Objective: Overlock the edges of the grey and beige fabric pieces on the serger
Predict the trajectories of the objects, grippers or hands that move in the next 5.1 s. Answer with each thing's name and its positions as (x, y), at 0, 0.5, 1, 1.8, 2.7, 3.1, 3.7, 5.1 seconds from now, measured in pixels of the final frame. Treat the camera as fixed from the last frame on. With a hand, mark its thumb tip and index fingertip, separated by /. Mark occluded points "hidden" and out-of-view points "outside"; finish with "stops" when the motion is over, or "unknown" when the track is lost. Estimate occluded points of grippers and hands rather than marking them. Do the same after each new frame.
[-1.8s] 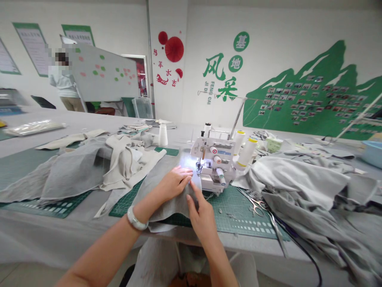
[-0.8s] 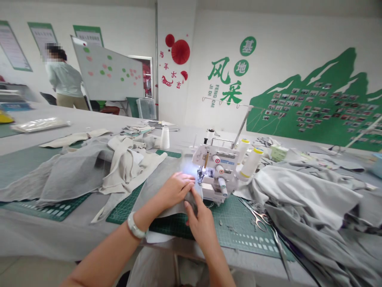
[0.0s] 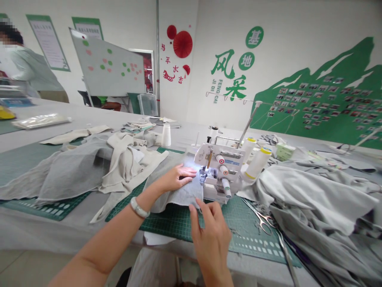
light grey fabric piece: (169, 171) (165, 171) (164, 171) (164, 170) (159, 176) (156, 181) (167, 212) (168, 205)
left hand: (192, 180)/(198, 176) (195, 186)/(200, 181) (194, 182)/(200, 176) (195, 176)/(199, 172) (192, 170)/(187, 174) (187, 173)/(185, 176) (193, 182)/(188, 178) unknown
right hand: (194, 207)/(195, 201) (190, 208)/(192, 192) (191, 209)/(192, 193) (189, 206)/(190, 187) (189, 201)/(192, 182) (189, 202)/(192, 182) (196, 212)/(193, 188) (195, 210)/(192, 187)

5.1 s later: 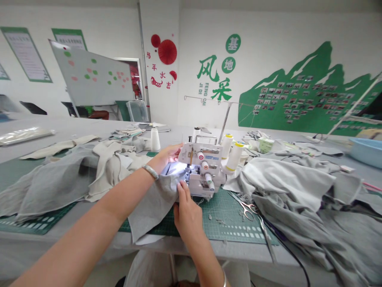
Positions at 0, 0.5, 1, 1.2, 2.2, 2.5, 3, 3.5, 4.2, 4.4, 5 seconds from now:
light grey fabric piece: (154, 204) (155, 203) (155, 204) (155, 203) (150, 212) (147, 212) (145, 213) (144, 212) (136, 217) (136, 221) (119, 176)
metal scissors: (245, 206) (245, 206) (245, 206) (245, 206) (243, 205) (243, 205) (251, 207) (269, 204) (171, 211) (197, 214) (250, 211)
right hand: (181, 205)/(178, 185) (181, 205)/(177, 185) (181, 205)/(178, 185) (181, 205)/(178, 185) (245, 213)/(243, 208) (254, 214)/(251, 213) (258, 211)/(260, 213) (272, 219)/(280, 214) (168, 214)/(178, 222) (193, 219)/(199, 225) (250, 218)/(254, 220)

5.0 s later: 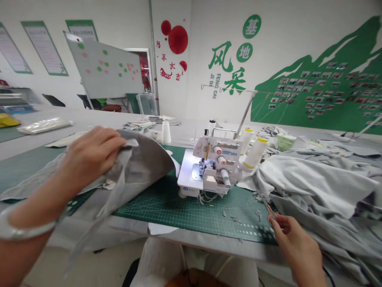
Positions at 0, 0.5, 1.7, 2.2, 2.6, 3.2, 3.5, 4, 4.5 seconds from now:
light grey fabric piece: (140, 167) (95, 125) (102, 139) stops
metal scissors: (269, 210) (275, 209) (274, 201) (259, 196) (251, 193) (251, 193) (251, 193) (251, 191) (257, 194)
left hand: (122, 146)/(127, 143) (116, 133)/(113, 133) (248, 223)/(250, 210) (259, 246)/(255, 227) (242, 238)/(239, 216) (234, 241)/(235, 229) (235, 242)/(235, 230) (222, 239)/(226, 233) (167, 205)/(171, 201)
right hand: (270, 218)/(273, 220) (275, 218)/(279, 217) (277, 206)/(274, 202) (264, 205)/(254, 196) (292, 242)/(297, 245) (261, 212)/(263, 211) (248, 197)/(244, 197) (254, 192)/(257, 194) (260, 198)/(264, 200)

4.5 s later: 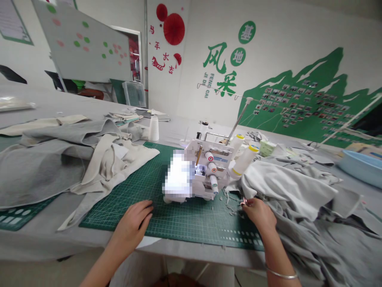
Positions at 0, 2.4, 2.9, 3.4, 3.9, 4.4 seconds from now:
grey fleece-backed fabric piece: hidden hidden (266, 261) (155, 230) (153, 227) (148, 222)
metal scissors: (243, 201) (251, 216) stops
left hand: (151, 213)/(155, 208) (150, 214)/(155, 207) outside/(209, 256) unknown

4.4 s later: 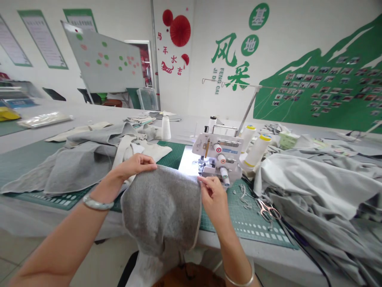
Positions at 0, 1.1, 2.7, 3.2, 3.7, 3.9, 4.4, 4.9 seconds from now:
grey fleece-backed fabric piece: (162, 207) (168, 217) (167, 209) (169, 210) (168, 210) (168, 214) stops
left hand: (159, 169)/(155, 172) (195, 189)/(199, 176) (193, 137)/(193, 140) unknown
right hand: (204, 183)/(196, 178) (198, 188)/(197, 176) (196, 187)/(197, 176) (196, 188)/(198, 174) (196, 187)/(196, 175) (195, 187)/(196, 175) (199, 192)/(197, 179) (198, 192)/(197, 180)

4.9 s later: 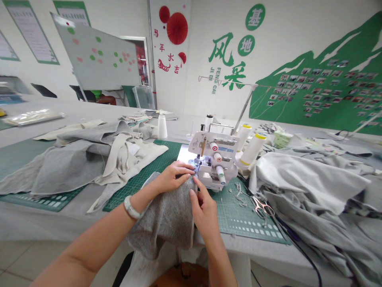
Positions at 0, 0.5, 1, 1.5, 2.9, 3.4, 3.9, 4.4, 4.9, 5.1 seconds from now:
right hand: (194, 191)/(193, 178) (194, 192)/(190, 179) (194, 191)/(189, 180) (192, 191)/(190, 179) (188, 193)/(186, 179) (188, 194)/(186, 177) (192, 196)/(190, 186) (191, 198)/(188, 187) stops

